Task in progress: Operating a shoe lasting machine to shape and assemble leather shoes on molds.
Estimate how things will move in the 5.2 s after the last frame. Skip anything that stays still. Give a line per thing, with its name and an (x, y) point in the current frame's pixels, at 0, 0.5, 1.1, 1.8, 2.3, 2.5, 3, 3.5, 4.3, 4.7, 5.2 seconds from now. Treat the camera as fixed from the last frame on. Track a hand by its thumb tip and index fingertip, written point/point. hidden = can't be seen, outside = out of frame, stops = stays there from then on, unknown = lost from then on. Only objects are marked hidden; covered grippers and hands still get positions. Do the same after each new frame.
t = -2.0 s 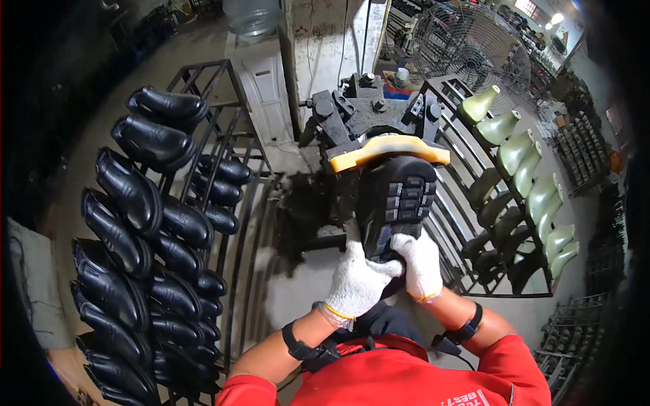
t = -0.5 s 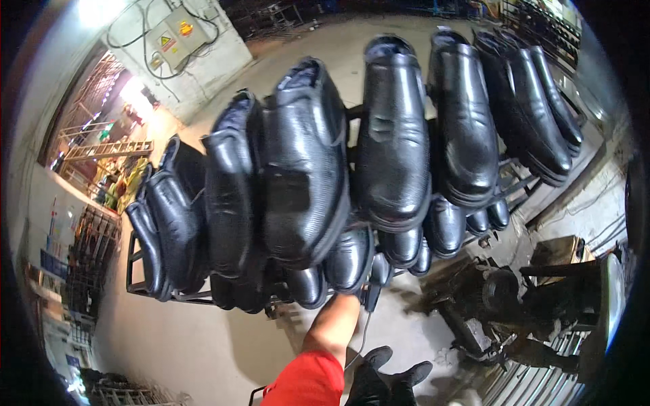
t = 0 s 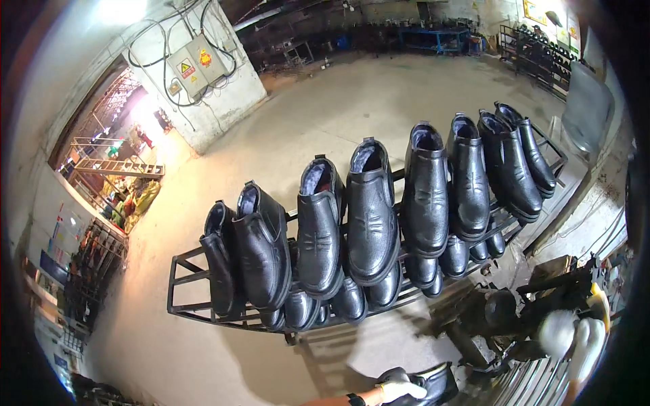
green shoe last: (586, 345) (548, 395) outside hidden hidden hidden hidden hidden hidden hidden hidden
black leather shoe: (425, 388) (424, 404) (449, 401) (527, 405) (589, 340) (588, 330) (564, 363) (551, 373) (547, 387) (545, 383) (544, 389)
green shoe last: hidden (456, 381) (467, 379) (546, 371) hidden hidden hidden hidden hidden hidden (562, 364)
left hand: (424, 392)/(419, 395) (440, 401)/(440, 393) (445, 395)/(446, 392) (521, 400)/(520, 400) (516, 370)/(519, 366) (553, 365)/(551, 356) (564, 354)/(562, 343) (551, 369)/(558, 344) unknown

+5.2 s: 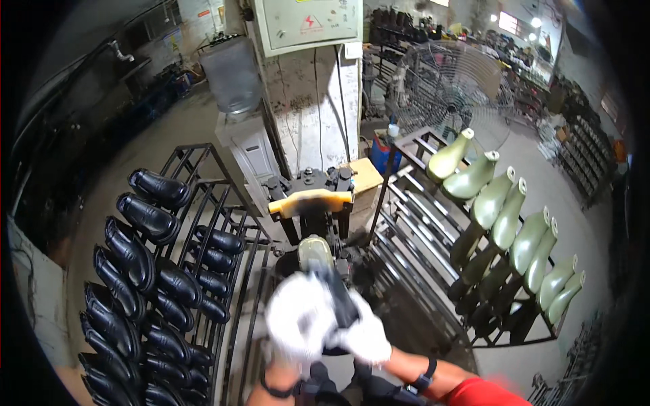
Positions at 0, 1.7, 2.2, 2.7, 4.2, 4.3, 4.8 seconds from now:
black leather shoe: (333, 302) (223, 337) hidden hidden hidden hidden hidden
green shoe last: (315, 256) (315, 256) (315, 256) (312, 295) (444, 286) (436, 287) hidden
black leather shoe: hidden hidden hidden (245, 385) (342, 362) (345, 358) (364, 294)
left hand: (331, 317)/(328, 301) (212, 331)/(212, 333) (207, 345)/(210, 348) (245, 386)/(251, 383) (337, 376)/(339, 362) (339, 373)/(343, 359) (358, 354)/(361, 336)
right hand: (327, 335)/(351, 294) (325, 362)/(323, 356) (335, 359)/(337, 359) (336, 267)/(336, 227) (452, 280)/(451, 278) (440, 283)/(439, 282) (359, 299)/(393, 247)

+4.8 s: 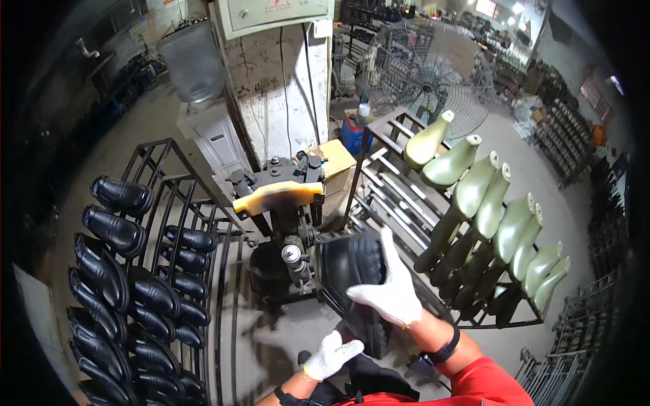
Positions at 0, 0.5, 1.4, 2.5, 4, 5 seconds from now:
black leather shoe: (357, 284) (297, 245) (313, 280) (264, 370) hidden hidden
green shoe last: hidden hidden hidden (342, 272) (336, 238) (420, 245)
black leather shoe: hidden hidden hidden hidden (237, 398) (320, 347)
left hand: (354, 344)/(355, 325) (284, 305)/(286, 295) (297, 270)/(295, 252) (267, 381)/(267, 376) (232, 399)/(243, 391) (265, 214)/(263, 200)
right hand: (353, 291)/(384, 234) (301, 269)/(317, 200) (310, 279)/(308, 273) (274, 382)/(281, 356) (303, 240)/(305, 231) (416, 250)/(417, 249)

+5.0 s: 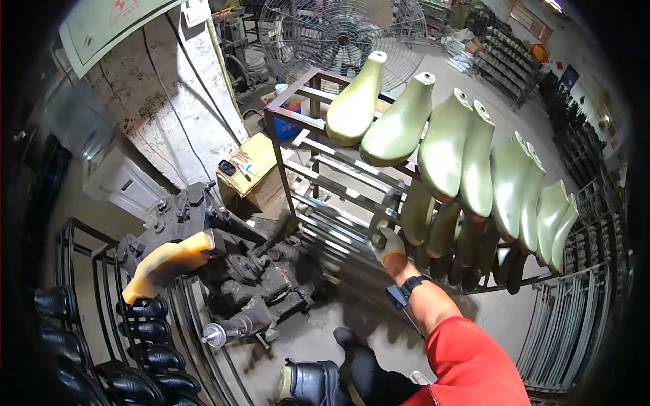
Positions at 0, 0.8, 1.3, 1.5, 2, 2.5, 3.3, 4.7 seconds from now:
black leather shoe: (315, 385) (263, 354) (238, 390) (243, 388) (235, 379) (249, 371) (260, 364) hidden
green shoe last: (285, 382) hidden hidden hidden hidden hidden hidden (320, 274)
left hand: (187, 259)/(181, 242) (301, 397)/(293, 382) (243, 382)/(233, 364) (254, 379)/(251, 365) (232, 391)/(229, 378) (236, 374)/(229, 359) (270, 400)/(271, 388) outside
right hand: (382, 228)/(382, 226) (239, 341)/(245, 240) (191, 371)/(183, 271) (193, 360)/(169, 258) (190, 353)/(167, 262) (227, 379)/(231, 361) (266, 367)/(257, 343) outside/(325, 401)

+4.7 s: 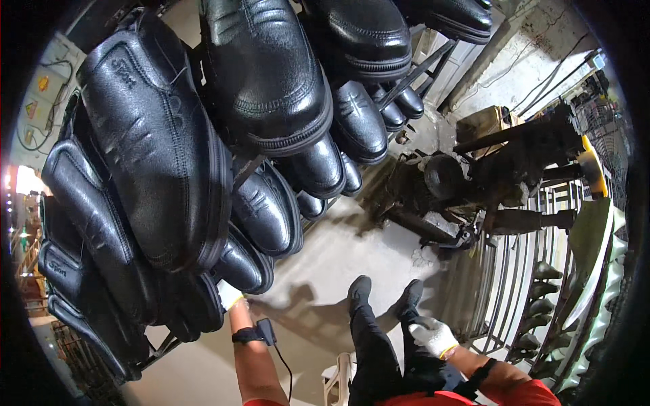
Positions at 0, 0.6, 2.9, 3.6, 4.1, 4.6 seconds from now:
black leather shoe: hidden (293, 336) (598, 209) (573, 242) (573, 253) (449, 326)
left hand: (243, 270)/(236, 267) (288, 347)/(297, 330) (572, 236)/(568, 226) (570, 247)/(558, 212) (546, 278)/(548, 226) (433, 358)/(441, 337)
right hand: (413, 328)/(413, 326) (603, 237)/(609, 208) (597, 222)/(600, 186) (580, 253)/(568, 249) (573, 274)/(560, 265) (451, 361)/(442, 335)

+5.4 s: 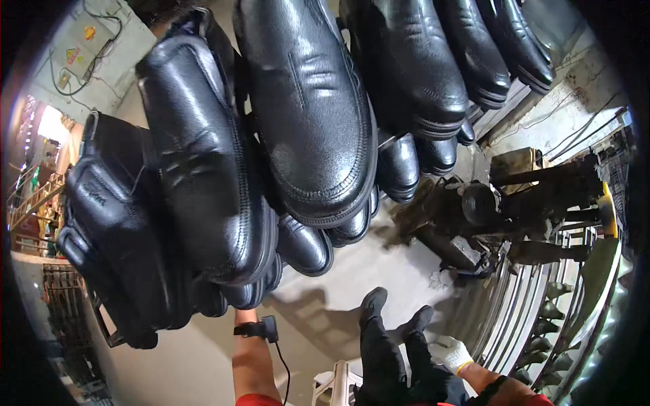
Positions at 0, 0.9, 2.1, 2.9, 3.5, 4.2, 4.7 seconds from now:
green shoe last: (594, 289) (592, 289) (559, 282) hidden hidden hidden hidden
black leather shoe: hidden (254, 331) (500, 316) (594, 291) (598, 288) (589, 282) (586, 275)
left hand: (251, 266)/(241, 268) (236, 326)/(238, 313) (495, 316)/(494, 312) (537, 327)/(534, 318) (590, 285)/(597, 259) (588, 281)/(588, 252) (566, 319)/(573, 271)
right hand: (431, 347)/(432, 342) (564, 319)/(560, 320) (546, 280)/(546, 279) (596, 289)/(611, 272) (606, 284)/(604, 262) (590, 288)/(580, 283) (572, 300)/(565, 295)

